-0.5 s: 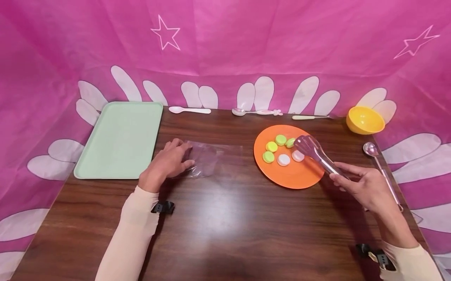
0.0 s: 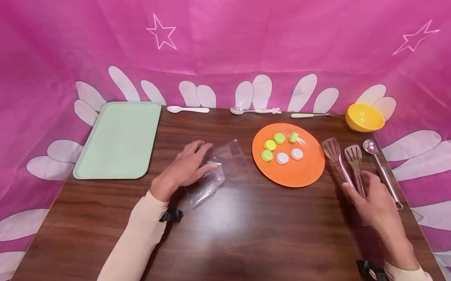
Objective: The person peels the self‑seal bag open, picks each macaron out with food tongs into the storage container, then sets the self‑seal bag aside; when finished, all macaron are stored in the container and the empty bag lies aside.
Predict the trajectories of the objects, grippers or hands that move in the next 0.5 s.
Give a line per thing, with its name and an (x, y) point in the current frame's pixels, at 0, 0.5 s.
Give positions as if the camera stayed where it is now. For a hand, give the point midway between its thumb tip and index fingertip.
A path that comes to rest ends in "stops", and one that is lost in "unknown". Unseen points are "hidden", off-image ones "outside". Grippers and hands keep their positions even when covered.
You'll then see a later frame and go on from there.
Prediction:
metal food tongs: (354, 178) (348, 187)
left hand: (219, 155) (220, 175)
right hand: (363, 179) (357, 186)

